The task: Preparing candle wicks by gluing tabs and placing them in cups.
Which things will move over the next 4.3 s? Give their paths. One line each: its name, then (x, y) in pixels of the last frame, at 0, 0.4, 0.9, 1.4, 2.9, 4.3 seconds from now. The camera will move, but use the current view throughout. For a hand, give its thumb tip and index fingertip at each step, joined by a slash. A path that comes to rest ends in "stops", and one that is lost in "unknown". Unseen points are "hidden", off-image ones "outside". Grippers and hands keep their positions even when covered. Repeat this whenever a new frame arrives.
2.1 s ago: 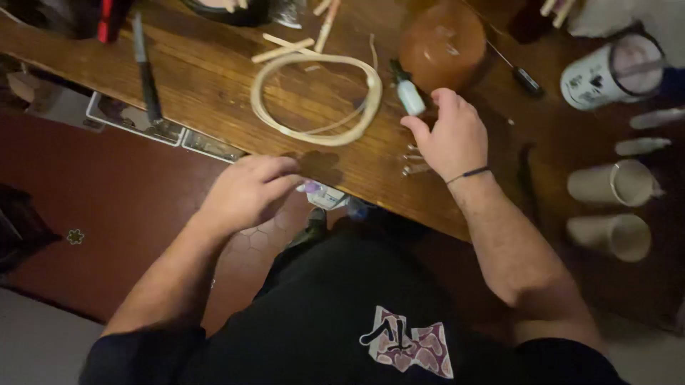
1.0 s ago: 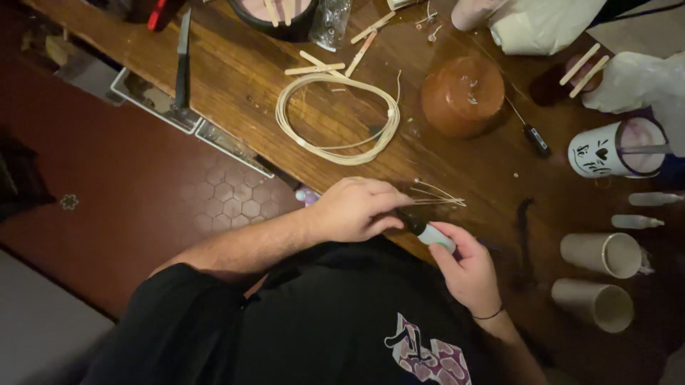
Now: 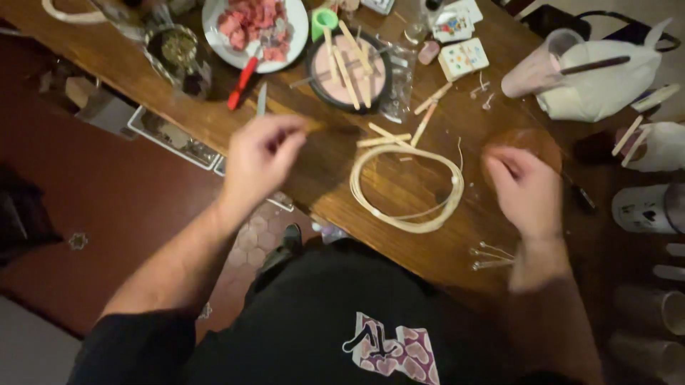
wooden popsicle stick: (354, 46) (354, 46) (351, 47) (353, 49) (316, 143) (316, 143)
wooden popsicle stick: (331, 53) (331, 53) (328, 58) (329, 61) (327, 54) (320, 140)
left hand: (302, 134)/(307, 127) (311, 24)/(313, 31) (319, 27)/(314, 27) (320, 30)/(317, 28) (318, 16)/(321, 18) (289, 121)/(302, 110)
right hand: (491, 162)/(487, 153) (375, 62)/(373, 75) (372, 72)/(372, 81) (370, 70)/(375, 83) (336, 96)/(347, 93) (336, 164)/(339, 165)

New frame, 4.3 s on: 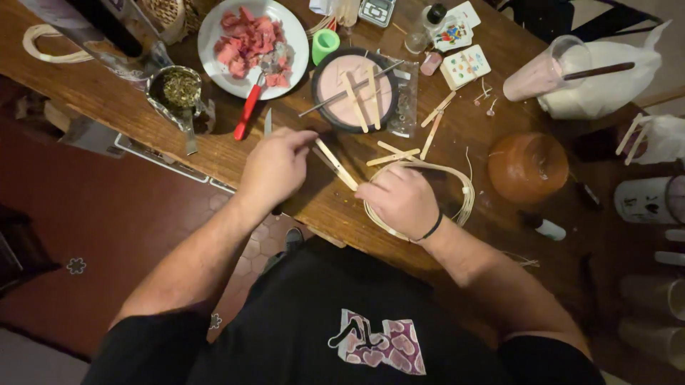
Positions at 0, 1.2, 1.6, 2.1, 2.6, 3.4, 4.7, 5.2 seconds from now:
metal straw: (351, 89) (351, 89) (351, 89) (351, 89) (351, 89) (462, 314) (528, 362) (527, 357)
wooden popsicle stick: (374, 98) (374, 98) (369, 87) (412, 44) (343, 159) (333, 164) stops
left hand: (305, 149)/(317, 136) (278, 157)/(287, 146) (275, 164)/(285, 159) (271, 167)/(281, 162) (279, 148)/(287, 140) (430, 302)/(424, 298) outside (556, 382)/outside
right hand: (359, 191)/(361, 191) (363, 131)/(373, 134) (362, 116)/(379, 117) (405, 72)/(418, 84) (341, 187)/(355, 172) (528, 378)/(514, 321) (514, 347)/(509, 350) (525, 348)/(516, 348)

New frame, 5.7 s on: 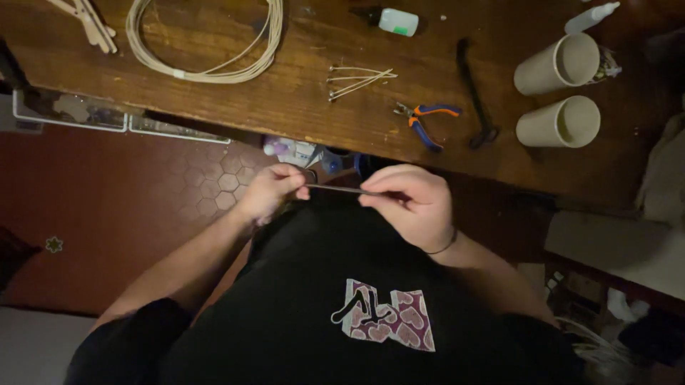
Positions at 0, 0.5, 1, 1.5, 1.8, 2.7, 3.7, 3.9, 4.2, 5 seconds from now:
glue bottle with black nozzle: (392, 20) (392, 20) (392, 20) (392, 20) (392, 20) (392, 20) (389, 19) (389, 19) (401, 87) (370, 90)
metal straw: (334, 188) (332, 208) (335, 206) (315, 170) (300, 144) (287, 103) (323, 110) (315, 106) (306, 114) (312, 125)
short wick with metal tab: (361, 84) (361, 84) (361, 84) (353, 83) (348, 82) (354, 56) (335, 92) (326, 92) (313, 95) (329, 106)
left hand: (304, 179)/(304, 184) (326, 193)/(327, 192) (339, 216)/(348, 205) (314, 178)/(324, 169) (298, 149)/(310, 141) (278, 102)/(298, 97) (323, 114)/(335, 118) (324, 119)/(319, 129) (319, 111)/(320, 132) (319, 120)/(306, 142)
right hand: (355, 198)/(367, 187) (338, 221)/(341, 216) (340, 200)/(336, 196) (330, 101)/(331, 98) (340, 69)/(341, 65) (390, 14)/(403, 4) (386, 41)/outside (390, 34)/(390, 8) (366, 100)/(372, 90) (320, 89)/(328, 81)

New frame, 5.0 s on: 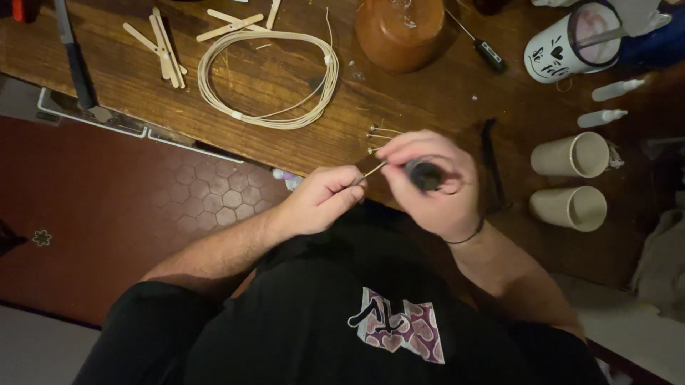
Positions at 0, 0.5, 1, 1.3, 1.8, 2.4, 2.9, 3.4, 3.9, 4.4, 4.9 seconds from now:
glue bottle with black nozzle: (425, 174) (421, 165) (395, 184) (419, 191) (474, 182) (533, 130) (564, 37) (542, 37) (507, 112) (533, 97) (601, 34)
metal straw: (354, 183) (350, 180) (354, 149) (362, 153) (415, 120) (423, 147) (411, 117) (396, 97) (403, 94) (428, 124) (440, 120)
short wick with metal tab: (374, 170) (362, 173) (363, 134) (368, 137) (434, 106) (439, 138) (430, 100) (411, 71) (421, 71) (451, 109) (458, 104)
left hand: (366, 185)/(350, 201) (361, 187)/(351, 197) (378, 165)/(374, 156) (389, 167)/(385, 162) (424, 144)/(422, 140) (444, 156)/(443, 152) (432, 122)/(444, 119) (431, 112)/(433, 91) (424, 101)/(420, 112) (446, 134)/(437, 143) (439, 130)/(459, 126)
right hand: (380, 165)/(389, 162) (391, 162)/(397, 148) (378, 196)/(392, 175) (404, 200)/(418, 173) (476, 192)/(480, 169) (570, 143)/(528, 110) (594, 21)/(569, 8) (575, 19)/(550, 11) (562, 92)/(490, 92) (590, 91)/(525, 73) (675, 34)/(587, 8)

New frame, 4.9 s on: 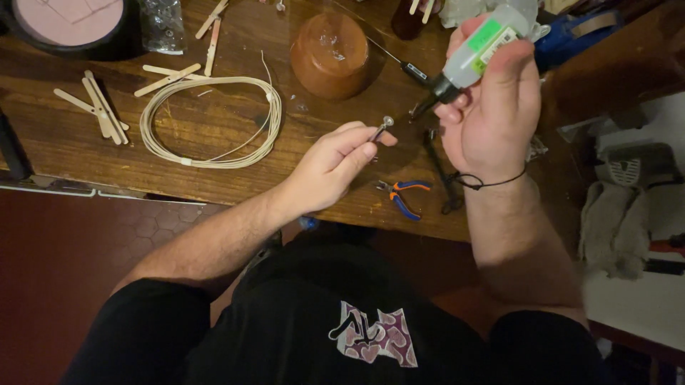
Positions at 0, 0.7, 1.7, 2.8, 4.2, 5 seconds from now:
glue bottle with black nozzle: (477, 53) (462, 66) (449, 72) (452, 68) (445, 73) (449, 67)
metal straw: (375, 138) (366, 131) (362, 127) (361, 125) (351, 133) (342, 153)
short wick with metal tab: (386, 122) (377, 118) (374, 113) (372, 108) (365, 99) (363, 103)
left hand: (374, 147)/(392, 140) (370, 140)/(373, 139) (365, 137)/(369, 134) (364, 135)/(372, 131) (349, 129)/(363, 130) (347, 133)/(363, 134)
right hand: (525, 49)/(466, 33) (481, 55)/(475, 41) (466, 68)/(467, 46) (477, 59)/(468, 45) (467, 65)/(463, 50) (473, 57)/(464, 44)

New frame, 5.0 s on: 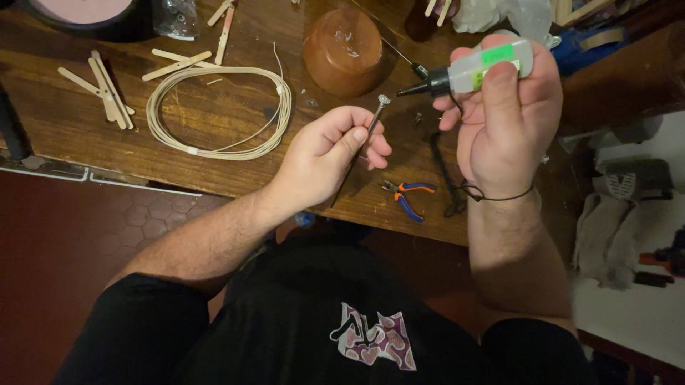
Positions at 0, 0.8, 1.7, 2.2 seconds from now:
glue bottle with black nozzle: (478, 70) (437, 78) (397, 102) (397, 102)
metal straw: (359, 150) (327, 179) (336, 157) (469, 232)
short wick with metal tab: (383, 101) (356, 125) (368, 109) (494, 186)
left hand: (365, 130)/(380, 132) (338, 154)/(351, 159) (347, 128)/(362, 136) (496, 206)/(496, 193)
right hand: (502, 61)/(492, 47) (454, 64)/(444, 80) (358, 166)/(360, 159) (453, 255)/(463, 247)

